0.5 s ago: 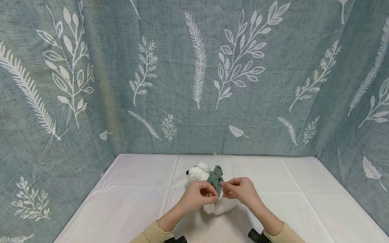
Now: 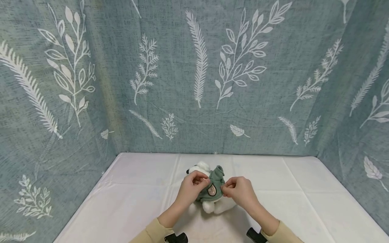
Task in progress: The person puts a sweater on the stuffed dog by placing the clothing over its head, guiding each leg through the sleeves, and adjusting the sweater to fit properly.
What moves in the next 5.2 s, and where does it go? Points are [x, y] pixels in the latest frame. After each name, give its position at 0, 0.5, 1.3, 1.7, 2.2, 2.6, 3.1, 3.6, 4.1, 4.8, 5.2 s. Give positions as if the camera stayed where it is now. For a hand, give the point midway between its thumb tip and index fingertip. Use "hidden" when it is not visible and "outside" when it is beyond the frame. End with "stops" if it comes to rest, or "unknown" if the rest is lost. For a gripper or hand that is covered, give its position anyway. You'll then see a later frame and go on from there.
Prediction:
small green sweater: [212, 186] [212, 188] [212, 187] [212, 186] [212, 185] [213, 185] [215, 186] [215, 189] [216, 191] stops
left hand: [202, 179] [198, 183] [197, 185] [194, 186] [196, 185] [198, 180] [204, 184] [205, 188] [205, 191] [207, 195] [204, 201]
right hand: [214, 187] [216, 193] [216, 195] [216, 194] [216, 192] [220, 182] [212, 170] [214, 182] [212, 187] [214, 183] [215, 183]

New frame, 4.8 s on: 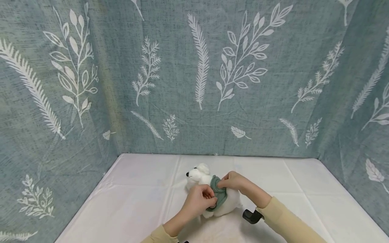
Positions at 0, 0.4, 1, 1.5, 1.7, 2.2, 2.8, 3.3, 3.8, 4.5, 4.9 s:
small green sweater: [218, 193] [216, 194] [212, 196] [210, 194] [212, 191] [216, 189] [215, 190] [207, 190] stops
left hand: [208, 196] [205, 202] [198, 204] [192, 198] [199, 193] [209, 188] [206, 190] [200, 182] [201, 179] [198, 175] [197, 179]

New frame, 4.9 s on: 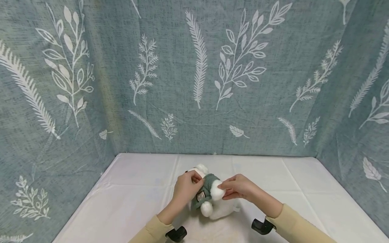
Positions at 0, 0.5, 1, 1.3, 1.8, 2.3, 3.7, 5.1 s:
white stuffed dog: [212, 194] [211, 193] [211, 193] [211, 193] [211, 192] [214, 187] [213, 183] [216, 187]
small green sweater: [205, 189] [205, 189] [204, 190] [203, 191] [205, 188] [208, 182] [213, 181] [217, 178]
left hand: [196, 179] [192, 182] [188, 184] [185, 193] [194, 198] [198, 187] [200, 174] [201, 175]
right hand: [210, 185] [211, 185] [211, 184] [211, 182] [209, 172] [211, 172] [214, 186] [217, 177]

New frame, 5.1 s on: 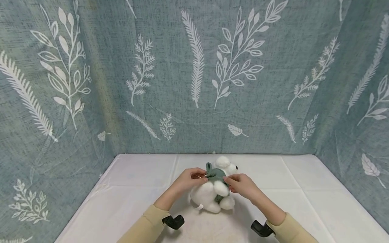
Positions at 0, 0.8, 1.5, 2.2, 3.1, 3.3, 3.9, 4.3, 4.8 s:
white stuffed dog: [215, 186] [212, 195] [211, 195] [212, 195] [212, 194] [212, 194] stops
small green sweater: [216, 178] [212, 184] [210, 186] [214, 185] [215, 184] stops
left hand: [200, 175] [202, 192] [193, 183] [196, 180] [204, 181] [205, 180] [206, 182] [207, 182] [205, 185]
right hand: [216, 177] [212, 172] [212, 183] [220, 179] [215, 177] [211, 178] [212, 184] [210, 183] [211, 187]

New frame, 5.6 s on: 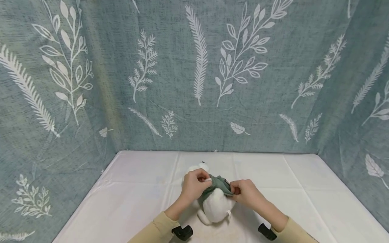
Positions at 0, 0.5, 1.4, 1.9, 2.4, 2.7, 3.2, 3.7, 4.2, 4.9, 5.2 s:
right hand: [224, 194] [217, 187] [214, 183] [214, 186] [213, 184] [213, 187] [214, 190] [212, 190] [213, 190] [213, 190] [216, 186]

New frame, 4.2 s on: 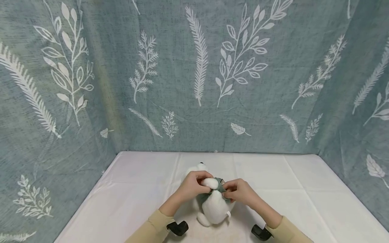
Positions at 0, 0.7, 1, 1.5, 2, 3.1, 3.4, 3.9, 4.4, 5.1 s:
white stuffed dog: [210, 195] [210, 195] [212, 194] [213, 193] [213, 193] [216, 186] [216, 182] [215, 172] [215, 174] [214, 183]
small green sweater: [220, 186] [220, 186] [217, 189] [214, 187] [216, 188] [221, 184] [221, 182] [218, 182] [216, 187] [217, 198]
left hand: [205, 182] [204, 184] [202, 182] [194, 183] [195, 182] [201, 175] [201, 173] [200, 172] [198, 175] [197, 187]
right hand: [213, 191] [213, 190] [216, 187] [217, 174] unknown

